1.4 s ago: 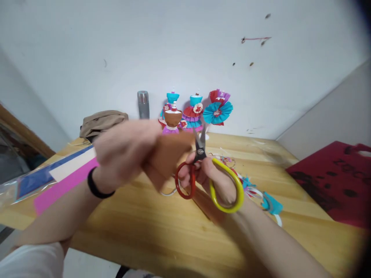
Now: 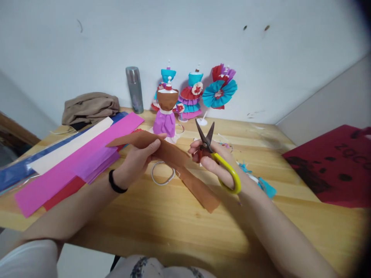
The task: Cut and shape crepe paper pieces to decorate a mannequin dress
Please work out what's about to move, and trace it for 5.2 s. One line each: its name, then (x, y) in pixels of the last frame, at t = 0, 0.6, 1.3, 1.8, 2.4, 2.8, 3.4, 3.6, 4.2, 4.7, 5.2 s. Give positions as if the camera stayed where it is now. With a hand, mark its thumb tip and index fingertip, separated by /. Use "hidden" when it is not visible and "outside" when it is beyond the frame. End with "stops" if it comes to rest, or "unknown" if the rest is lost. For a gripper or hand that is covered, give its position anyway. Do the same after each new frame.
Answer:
scissors with red and yellow handles: (208, 150) (204, 160) (201, 160) (201, 160) (200, 162) (200, 160) (198, 162) (198, 162) (198, 162) (196, 163) (195, 164)
long brown crepe paper strip: (151, 142) (146, 128) (147, 129) (147, 130) (150, 136) (148, 133) (150, 136) (150, 136) (149, 136) (153, 137) (156, 142)
left hand: (163, 140)/(165, 136) (166, 127)/(165, 123) (166, 129)/(167, 125) (165, 130)/(166, 126) (174, 137)/(173, 132) (169, 134)/(170, 130) (172, 137)/(172, 132) (172, 137)/(172, 132) (170, 137)/(170, 132) (175, 143)/(173, 135) (177, 148)/(176, 141)
right hand: (196, 158)/(191, 150) (187, 165)/(192, 155) (186, 163)/(201, 165) (187, 165)/(201, 166) (184, 166)/(194, 162) (186, 165)/(195, 160) (183, 166)/(195, 165) (182, 165)/(195, 165) (183, 163)/(197, 168) (182, 168)/(195, 167) (179, 167)/(191, 166)

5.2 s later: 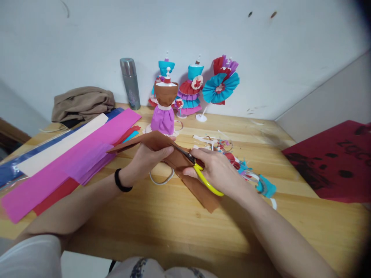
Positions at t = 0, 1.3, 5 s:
scissors with red and yellow handles: (195, 164) (194, 165) (176, 195)
long brown crepe paper strip: (154, 141) (155, 145) (61, 155)
left hand: (177, 147)/(175, 139) (181, 153)/(179, 149) unknown
right hand: (179, 167)/(191, 165) (176, 168)/(187, 162) (171, 203)/(176, 189)

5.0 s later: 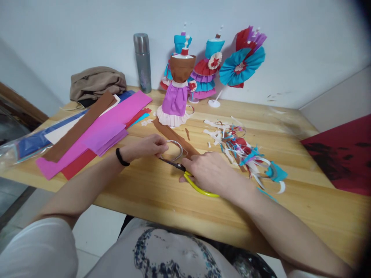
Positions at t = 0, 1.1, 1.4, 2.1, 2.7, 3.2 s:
scissors with red and yellow handles: (183, 170) (169, 194) (168, 202) (155, 191) stops
brown crepe paper strip with uneven edge: (181, 144) (181, 144) (181, 144) (181, 144) (190, 153) (189, 153)
right hand: (179, 176)/(183, 165) (165, 204)/(169, 183) (165, 208)/(165, 188) (161, 196)/(158, 186) (190, 160)/(188, 164) (194, 162)/(192, 166)

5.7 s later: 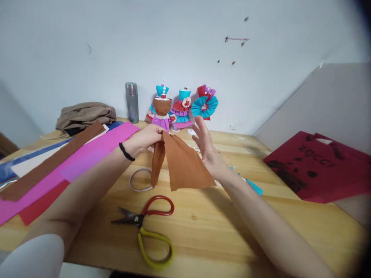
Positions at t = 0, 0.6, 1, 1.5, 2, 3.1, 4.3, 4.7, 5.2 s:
brown crepe paper strip with uneven edge: (177, 158) (188, 155) (187, 158) (183, 161) (184, 168) (188, 172) (184, 182) (179, 184) (178, 183)
left hand: (177, 144)/(174, 145) (194, 147)/(189, 147) (190, 138)/(186, 142) (183, 129)/(179, 135) (187, 138)/(181, 144) (187, 137)/(178, 144) (183, 131)/(187, 125) (192, 131)/(181, 141) (190, 140)/(183, 138)
right hand: (180, 161)/(194, 118) (189, 127)/(189, 126) (187, 132)/(185, 131) (182, 144)/(179, 141) (186, 136)/(186, 133) (189, 132)/(191, 133) (195, 133)/(191, 128) (193, 137)/(188, 134) (185, 136)/(189, 140)

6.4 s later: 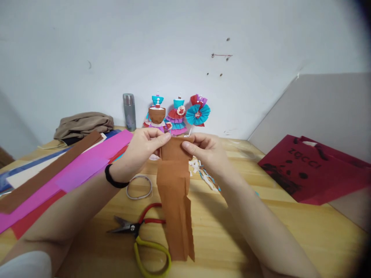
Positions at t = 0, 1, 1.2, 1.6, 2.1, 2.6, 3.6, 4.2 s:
brown crepe paper strip with uneven edge: (174, 191) (178, 191) (177, 187) (179, 181) (179, 172) (180, 172) (180, 168) (183, 173)
left hand: (177, 135)/(166, 146) (184, 146)/(180, 146) (180, 146)/(177, 148) (180, 144)/(178, 145) (179, 142)/(182, 140) (184, 140)/(175, 155) (182, 145)/(173, 154) (183, 142)/(172, 155)
right hand: (178, 143)/(185, 149) (179, 144)/(177, 142) (178, 146)/(178, 144) (179, 146)/(179, 141) (185, 145)/(186, 141) (186, 145)/(184, 145) (182, 143)/(181, 149) (177, 145)/(184, 149)

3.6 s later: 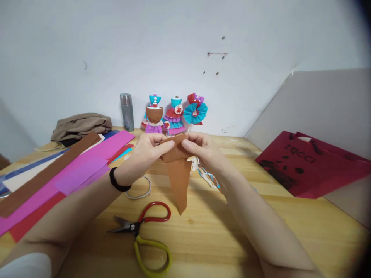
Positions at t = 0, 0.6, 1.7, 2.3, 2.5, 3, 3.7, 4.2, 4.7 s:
brown crepe paper strip with uneven edge: (178, 166) (181, 171) (178, 165) (182, 163) (191, 169) (180, 163) (180, 160) (179, 159) (177, 154)
left hand: (179, 143)/(171, 152) (180, 141)/(170, 153) (180, 143)/(175, 142) (176, 141)/(176, 137) (175, 142)/(176, 136) (184, 143)/(173, 154) (181, 141)/(172, 149) (180, 143)/(173, 148) (179, 144)/(174, 144)
right hand: (179, 142)/(179, 148) (174, 144)/(181, 147) (176, 145)/(172, 140) (185, 139)/(182, 134) (189, 139)/(186, 134) (184, 145)/(181, 141) (176, 142)/(176, 141) (178, 143)/(175, 139) (178, 142)/(175, 136)

